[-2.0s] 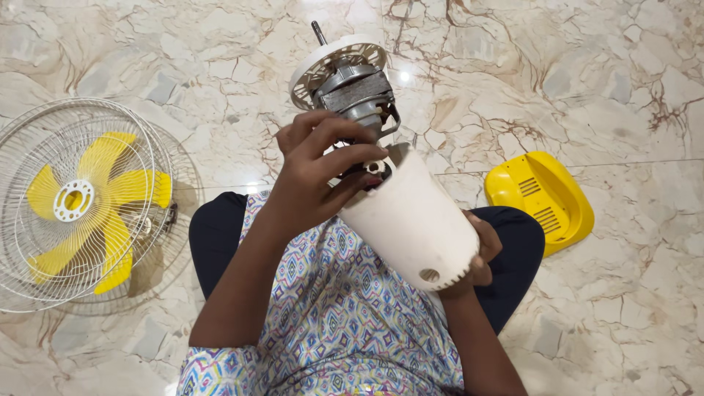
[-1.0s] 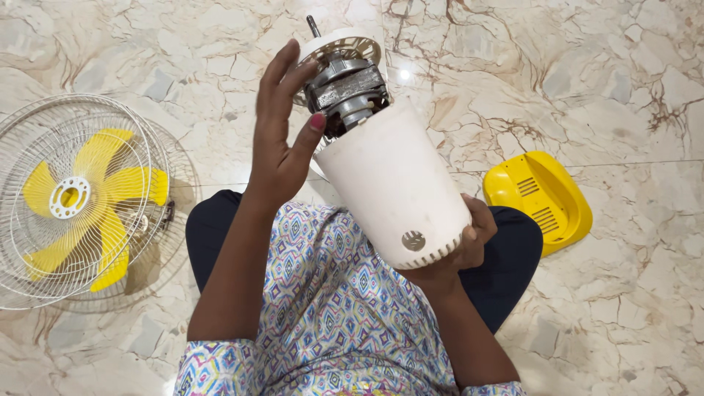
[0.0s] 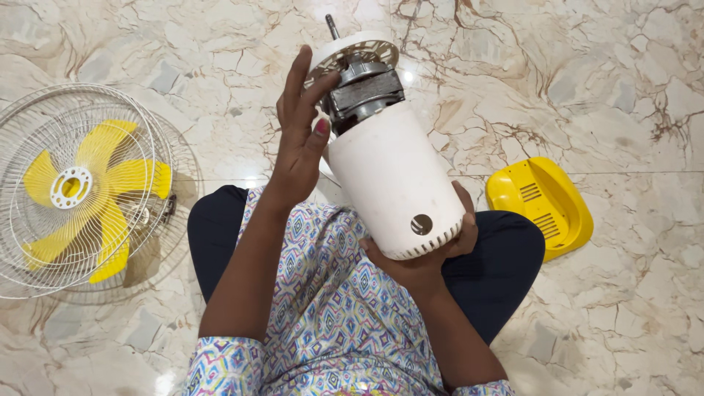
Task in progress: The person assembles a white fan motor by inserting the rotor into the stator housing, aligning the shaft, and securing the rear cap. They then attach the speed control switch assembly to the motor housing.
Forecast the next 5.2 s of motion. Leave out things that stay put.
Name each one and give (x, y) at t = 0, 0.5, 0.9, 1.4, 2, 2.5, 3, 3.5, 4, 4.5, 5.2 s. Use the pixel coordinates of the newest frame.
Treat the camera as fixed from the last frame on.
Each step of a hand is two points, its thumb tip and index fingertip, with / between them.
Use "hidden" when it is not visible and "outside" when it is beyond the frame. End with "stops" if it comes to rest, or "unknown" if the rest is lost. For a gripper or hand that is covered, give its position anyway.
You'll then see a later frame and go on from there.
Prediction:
white plastic motor cover: (394, 181) (394, 189) (402, 192) (413, 196) (416, 193) (410, 188) (407, 179) (411, 181) (408, 200) (406, 181) (410, 182)
left hand: (325, 123)/(334, 78) (319, 138)/(322, 91) (316, 183)/(322, 152) (328, 158)/(350, 145) (332, 160)/(356, 147) (331, 164)/(344, 150) (414, 240)/(402, 222) (401, 231)/(370, 194) (335, 156)/(356, 151) (321, 158)/(347, 152) (343, 176)/(357, 159)
right hand: (365, 236)/(464, 215) (364, 222)/(460, 228) (357, 242)/(438, 235) (384, 246)/(492, 228) (394, 245)/(491, 209) (387, 243)/(484, 206) (389, 227)/(486, 197) (389, 234)/(488, 201) (382, 247)/(486, 225) (384, 244)/(487, 207) (389, 246)/(496, 200)

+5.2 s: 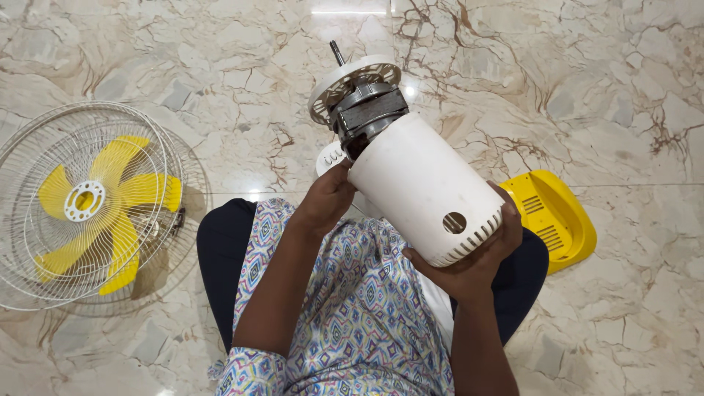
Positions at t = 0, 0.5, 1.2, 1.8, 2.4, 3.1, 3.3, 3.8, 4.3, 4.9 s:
left hand: (354, 185)/(368, 168) (357, 180)/(366, 169) (351, 175)/(356, 165) (348, 181)/(353, 168) (344, 159)/(362, 146) (324, 156)/(334, 126) (332, 166)/(339, 137) (347, 177)/(337, 146) (350, 156)/(351, 133) (352, 152)/(371, 143)
right hand: (405, 253)/(510, 207) (399, 246)/(501, 212) (392, 233)/(491, 212) (396, 241)/(474, 211) unknown

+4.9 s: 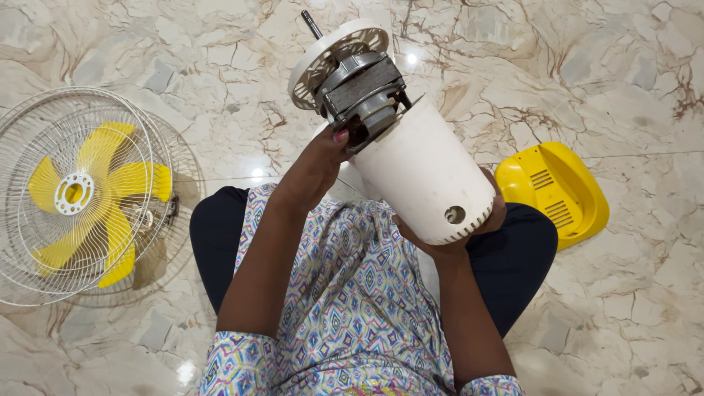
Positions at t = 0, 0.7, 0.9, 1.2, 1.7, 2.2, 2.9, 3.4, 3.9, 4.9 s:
left hand: (345, 133)/(367, 121) (342, 133)/(370, 129) (341, 133)/(368, 123) (343, 133)/(374, 125) (341, 131)/(357, 125) (343, 136)/(379, 138) (345, 133)/(367, 121) (348, 133)/(363, 121) (347, 139)/(352, 108) (336, 129)/(361, 128)

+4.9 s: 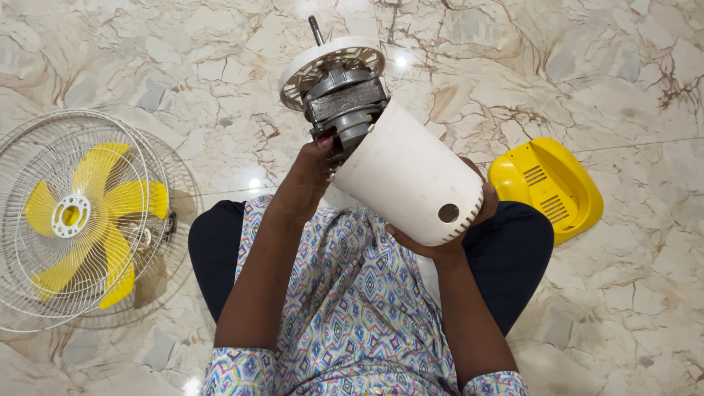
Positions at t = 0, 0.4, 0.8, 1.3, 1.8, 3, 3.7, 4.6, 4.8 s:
white plastic motor cover: (408, 176) (416, 169) (416, 167) (411, 162) (411, 167) (414, 162) (407, 169) (394, 158) (389, 154)
left hand: (325, 142)/(350, 138) (329, 143)/(351, 137) (329, 143)/(353, 139) (334, 147)/(357, 140) (332, 144)/(356, 143) (331, 150)/(343, 153) (321, 146)/(351, 144) (313, 135)/(347, 133) (306, 130)/(346, 129)
right hand: (392, 231)/(416, 183) (398, 230)/(420, 188) (399, 228)/(427, 185) (397, 224)/(490, 171) (395, 231)/(432, 178) (392, 213)/(404, 184) (382, 219)/(393, 189) (370, 211)/(385, 175) (366, 209)/(383, 171)

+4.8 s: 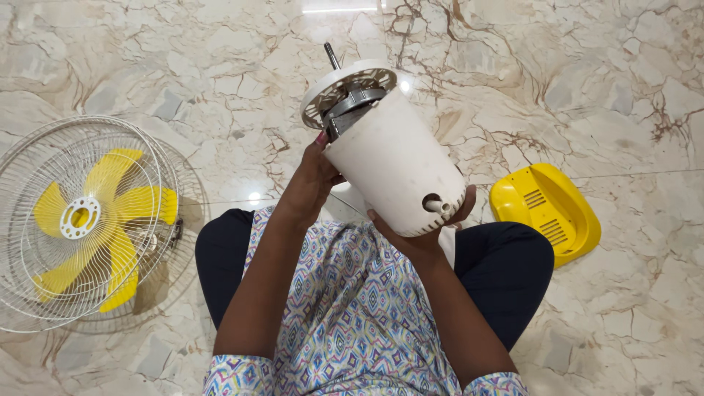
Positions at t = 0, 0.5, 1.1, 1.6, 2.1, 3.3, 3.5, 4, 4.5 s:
white plastic motor cover: (396, 165) (393, 163) (394, 149) (406, 152) (419, 120) (403, 160) (394, 164) (398, 157) (402, 158)
metal fan motor with white front plate: (353, 105) (356, 98) (348, 84) (343, 108) (343, 141) (334, 132) (333, 125) (346, 116) (339, 115)
left hand: (319, 137)/(356, 139) (310, 129)/(315, 121) (330, 142)/(319, 112) (352, 161)/(326, 128) (372, 197)/(343, 167) (359, 198)/(366, 83) (360, 162)/(372, 85) (339, 129)/(371, 72) (381, 143)/(347, 98)
right hand: (371, 217)/(389, 181) (365, 214)/(416, 176) (372, 203)/(469, 171) (394, 210)/(493, 153) (431, 170)/(463, 124) (386, 207)/(480, 165) (375, 211)/(468, 176) (384, 204)/(407, 173) (379, 208)/(413, 171)

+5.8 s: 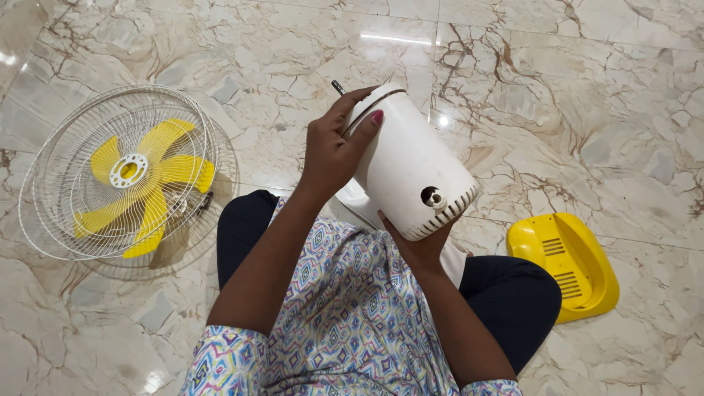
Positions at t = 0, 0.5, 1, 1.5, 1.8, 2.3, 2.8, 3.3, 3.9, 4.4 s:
white plastic motor cover: (412, 166) (421, 158) (424, 159) (428, 163) (429, 167) (440, 164) (437, 165) (440, 177) (439, 188) (455, 162)
metal fan motor with white front plate: (370, 101) (375, 96) (381, 97) (387, 98) (388, 101) (397, 102) (392, 108) (387, 127) (407, 125) (392, 141)
left hand: (378, 114)/(377, 92) (357, 106)/(377, 86) (360, 110)/(384, 91) (365, 111)/(386, 92) (369, 120)/(385, 94) (385, 125)/(393, 88) (409, 204)/(394, 95) (376, 97)/(401, 106) (406, 102)/(450, 104) (387, 102)/(420, 94)
right hand: (382, 216)/(439, 187) (396, 222)/(469, 175) (403, 222)/(498, 175) (403, 220)/(501, 178) (403, 222)/(500, 176) (415, 216)/(513, 175) (413, 228)/(520, 180) (428, 243)/(526, 189) (442, 249)/(508, 199) (482, 214)/(515, 149)

